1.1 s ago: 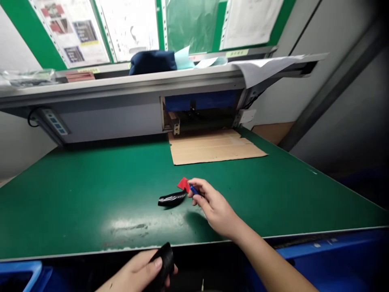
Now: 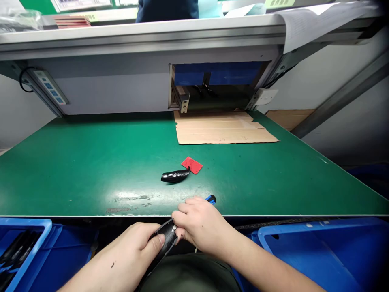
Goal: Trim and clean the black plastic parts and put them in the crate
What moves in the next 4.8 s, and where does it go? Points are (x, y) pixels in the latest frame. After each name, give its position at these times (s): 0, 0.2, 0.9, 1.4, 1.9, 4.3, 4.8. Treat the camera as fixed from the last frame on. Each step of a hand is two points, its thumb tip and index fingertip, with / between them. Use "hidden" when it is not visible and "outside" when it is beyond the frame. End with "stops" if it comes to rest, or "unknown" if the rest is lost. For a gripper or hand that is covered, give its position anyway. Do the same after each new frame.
blue utility knife: (208, 201) (209, 201) (214, 199) (216, 200) (213, 206) hidden (329, 253)
curved black plastic shell: (163, 242) (166, 245) (159, 231) (156, 229) (158, 229) (281, 269) hidden
curved black plastic shell: (176, 176) (176, 176) (176, 176) (176, 176) (176, 176) hidden (184, 191)
left hand: (167, 232)/(176, 233) (168, 234)/(170, 251) (162, 214)/(168, 204) (164, 208)/(170, 204) (165, 214)/(167, 205) unknown
right hand: (168, 231)/(184, 228) (184, 239)/(195, 241) (175, 234)/(180, 214) (172, 229)/(184, 217) (165, 230)/(182, 224) (297, 273)/(298, 270) (318, 252)/(287, 227)

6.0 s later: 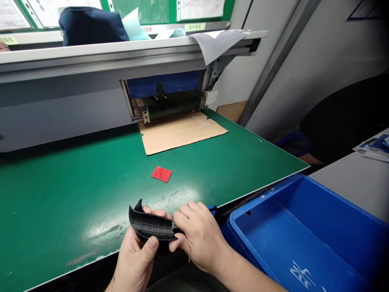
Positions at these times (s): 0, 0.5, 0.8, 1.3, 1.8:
blue utility knife: (210, 211) (208, 219) (180, 235) (200, 216) (202, 214)
curved black plastic shell: (151, 225) (150, 230) (143, 225) (142, 224) (141, 229)
left hand: (153, 233)/(150, 211) (151, 238)/(149, 215) (140, 232)/(138, 209) (137, 229)/(137, 209) (141, 234)/(134, 211)
right hand: (173, 248)/(179, 229) (166, 250)/(178, 239) (169, 250)/(178, 244) (164, 249)/(167, 226) (163, 245)/(165, 224)

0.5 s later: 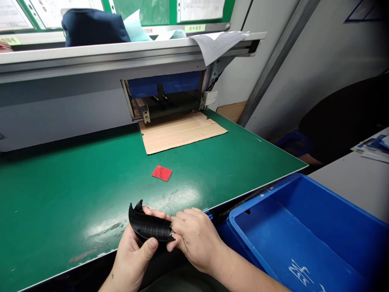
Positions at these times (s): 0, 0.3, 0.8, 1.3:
blue utility knife: (207, 215) (181, 230) (200, 213) (202, 211)
curved black plastic shell: (151, 226) (144, 221) (143, 220) (142, 224)
left hand: (152, 234)/(150, 212) (142, 228)/(139, 206) (139, 225)/(138, 206) (142, 229)/(136, 208)
right hand: (167, 245)/(178, 236) (170, 245)/(178, 239) (165, 244)/(167, 223) (164, 240)/(165, 221)

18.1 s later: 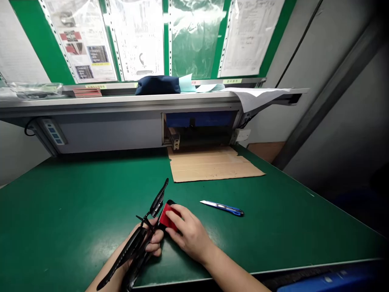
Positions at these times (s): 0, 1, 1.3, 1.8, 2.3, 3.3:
red square pad: (169, 217) (169, 222) (173, 214) (182, 209) (179, 216) (187, 215)
black plastic parts joined on a sprue: (142, 235) (148, 237) (149, 234) (153, 235) (152, 233) (164, 266)
left hand: (158, 215)/(154, 236) (161, 218)/(156, 231) (161, 217)/(155, 233) (161, 217)/(168, 223) (163, 218)/(168, 223) (155, 279)/(157, 275)
right hand: (171, 227)/(166, 214) (172, 227)/(165, 215) (174, 226)/(167, 215) (182, 213)/(178, 199) (186, 218)/(172, 214) (168, 277)/(167, 255)

